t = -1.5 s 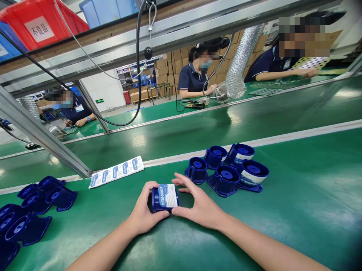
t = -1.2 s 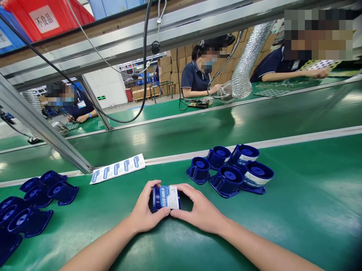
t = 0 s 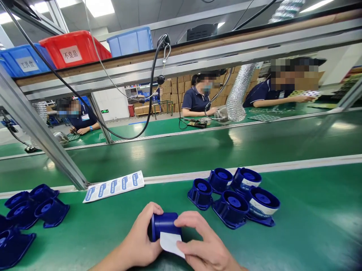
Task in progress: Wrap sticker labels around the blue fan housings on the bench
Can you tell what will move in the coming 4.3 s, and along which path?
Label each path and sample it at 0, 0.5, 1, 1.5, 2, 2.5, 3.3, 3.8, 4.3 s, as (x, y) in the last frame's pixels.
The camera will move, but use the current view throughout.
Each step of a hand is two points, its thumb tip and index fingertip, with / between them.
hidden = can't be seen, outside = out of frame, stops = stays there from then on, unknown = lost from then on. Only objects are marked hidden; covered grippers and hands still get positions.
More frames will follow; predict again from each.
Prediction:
blue fan housing: (166, 226) (163, 222) (164, 224) (165, 231) (166, 230) (166, 232) stops
blue and white sticker label: (172, 244) (169, 231) (168, 231) (169, 235) (170, 235) (171, 236) (170, 235) (172, 239) (171, 241)
left hand: (168, 240)/(163, 218) (166, 235)/(160, 214) (168, 237)/(160, 217) (169, 245)/(164, 226) (171, 246)/(164, 229) (171, 246)/(164, 231) (174, 248)/(164, 231) (170, 230)/(163, 210) (169, 223)/(164, 216)
right hand: (185, 243)/(175, 252) (179, 240)/(174, 215) (167, 242)/(164, 209) (169, 245)/(167, 219) (170, 245)/(168, 222) (171, 249)/(169, 225) (172, 250)/(170, 225) (172, 249)/(170, 230) (172, 240)/(171, 226)

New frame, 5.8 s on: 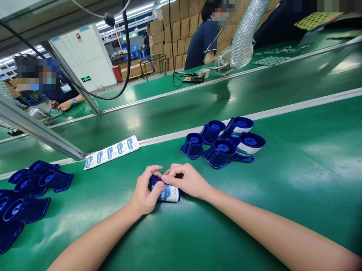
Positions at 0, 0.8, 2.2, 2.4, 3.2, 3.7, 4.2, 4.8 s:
blue fan housing: (166, 190) (166, 187) (168, 181) (166, 182) (161, 181) (161, 180) (161, 179) (163, 186)
blue and white sticker label: (169, 193) (171, 189) (171, 186) (168, 187) (159, 189) (159, 188) (159, 186) (162, 191)
left hand: (164, 182)/(162, 169) (161, 185)/(161, 166) (158, 187)/(159, 164) (158, 187)/(159, 167) (158, 176)/(156, 166) (161, 179)/(157, 167) (171, 190)/(153, 163) (148, 174)/(154, 159)
right hand: (163, 177)/(166, 185) (158, 195)/(161, 188) (180, 180)/(164, 165) (177, 181)/(162, 160) (168, 184)/(163, 160) (167, 183)/(163, 159) (168, 181)/(163, 159) (171, 186)/(158, 161)

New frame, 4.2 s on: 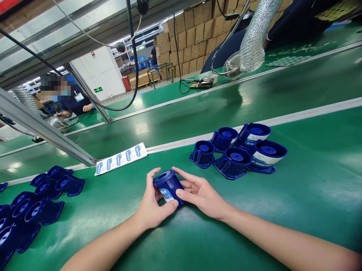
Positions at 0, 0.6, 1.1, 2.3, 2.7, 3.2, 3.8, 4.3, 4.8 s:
blue fan housing: (169, 189) (171, 196) (169, 189) (170, 191) (170, 191) (174, 180) (174, 193) stops
blue and white sticker label: (167, 196) (170, 202) (167, 197) (166, 199) (166, 197) (173, 185) (172, 198) stops
left hand: (179, 202)/(160, 172) (155, 183)/(161, 168) (161, 184)/(157, 169) (169, 188)/(163, 178) (172, 191)/(163, 176) (185, 215)/(156, 167) (184, 212)/(166, 173) (185, 210)/(169, 178) (182, 212)/(163, 173)
right hand: (176, 192)/(170, 167) (179, 197)/(166, 170) (172, 194)/(170, 172) (172, 197)/(170, 175) (171, 195)/(170, 175) (181, 183)/(175, 167) (184, 197)/(174, 175) (177, 193)/(172, 175) (187, 233)/(172, 170)

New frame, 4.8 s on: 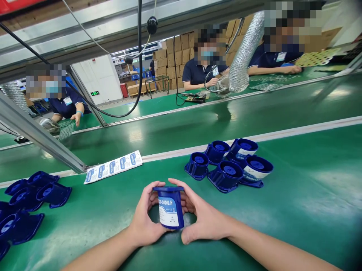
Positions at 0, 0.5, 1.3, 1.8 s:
blue fan housing: (170, 207) (164, 197) (166, 201) (168, 203)
blue and white sticker label: (168, 212) (164, 201) (167, 204) (168, 198)
left hand: (177, 227)/(159, 183) (168, 209)/(151, 181) (168, 211)/(155, 187) (166, 209)/(154, 181)
right hand: (183, 252)/(168, 180) (173, 238)/(169, 179) (172, 234)/(168, 181) (169, 232)/(173, 178)

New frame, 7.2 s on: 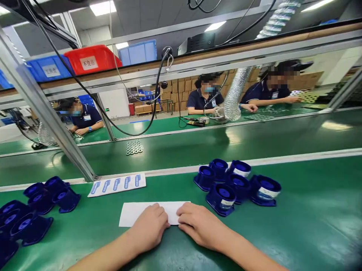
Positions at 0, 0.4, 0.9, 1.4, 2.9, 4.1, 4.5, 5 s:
label strip with white backing: (154, 214) (156, 215) (154, 220) (153, 224) (152, 226) (157, 219) stops
left hand: (167, 223)/(166, 227) (167, 223)/(167, 227) (166, 228)/(165, 233) (170, 237)/(167, 238) (164, 234)/(166, 237) (157, 226)/(157, 232) (150, 228)/(151, 232) (146, 227)/(147, 232)

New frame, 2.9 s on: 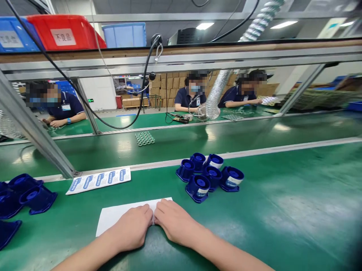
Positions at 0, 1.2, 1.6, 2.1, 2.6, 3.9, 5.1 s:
label strip with white backing: (135, 216) (140, 209) (141, 210) (142, 210) (142, 207) (143, 203) (144, 202)
left hand: (146, 223)/(148, 225) (140, 216)/(139, 221) (133, 219)/(134, 221) (130, 218)/(130, 223) (132, 217)/(132, 222) (127, 208)/(128, 214) (108, 207)/(114, 210)
right hand: (158, 219)/(160, 220) (159, 212)/(161, 214) (160, 212)/(161, 214) (160, 212)/(162, 215) (162, 209)/(164, 213) (162, 206)/(163, 208) (165, 202)/(166, 207)

